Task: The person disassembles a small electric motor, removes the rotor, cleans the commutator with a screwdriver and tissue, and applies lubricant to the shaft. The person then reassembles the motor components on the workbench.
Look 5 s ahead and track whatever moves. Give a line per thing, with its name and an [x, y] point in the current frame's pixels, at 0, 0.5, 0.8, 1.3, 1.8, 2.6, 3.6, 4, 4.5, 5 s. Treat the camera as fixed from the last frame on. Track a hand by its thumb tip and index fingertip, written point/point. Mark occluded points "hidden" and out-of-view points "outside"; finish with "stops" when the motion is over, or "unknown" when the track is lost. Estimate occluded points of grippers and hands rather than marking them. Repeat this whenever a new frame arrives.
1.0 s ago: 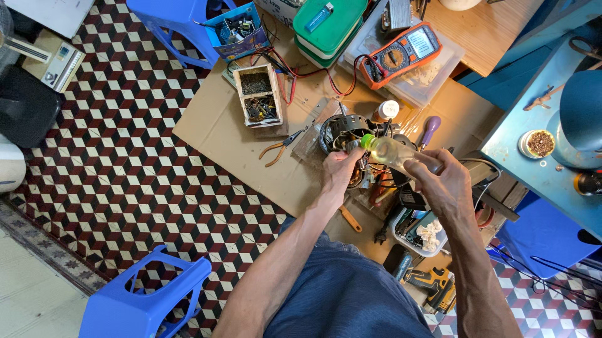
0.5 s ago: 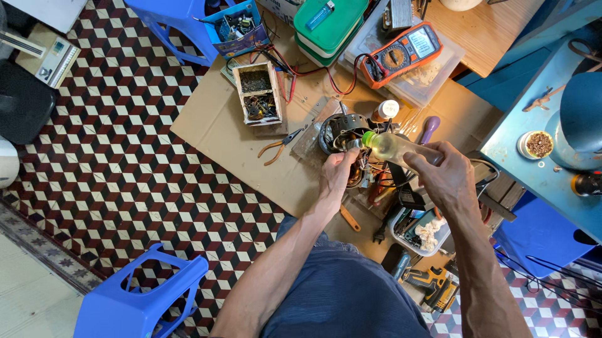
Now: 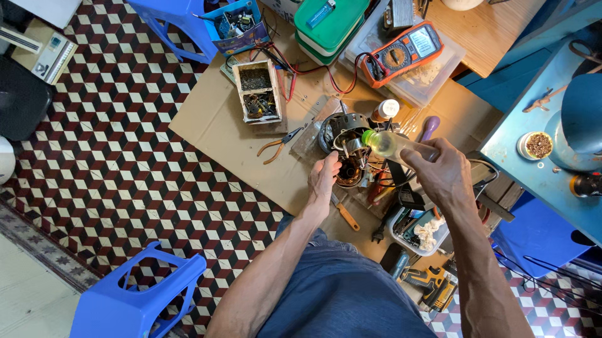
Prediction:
clear oil bottle with green cap: [397, 147] [397, 145] [397, 145] [411, 158] [432, 210] [369, 225] [347, 238] [346, 239] [346, 236] [348, 241]
motor rotor with shaft and metal end cap: [350, 134] [350, 134] [350, 134] [349, 135] [346, 136] [342, 138] [354, 161] stops
left hand: [333, 154]/[334, 160] [332, 155]/[334, 160] [333, 156]/[334, 160] [354, 156]/[332, 147] [346, 156]/[340, 112] [342, 154]/[337, 121] [352, 179]/[345, 146] stops
right hand: [406, 154]/[419, 152] [406, 152]/[419, 151] [407, 151]/[421, 148] [440, 172]/[438, 168] [466, 239]/[440, 213] [379, 250]/[374, 232] [345, 267]/[349, 255] [345, 266]/[348, 255] [344, 263]/[347, 252] [346, 270]/[348, 257]

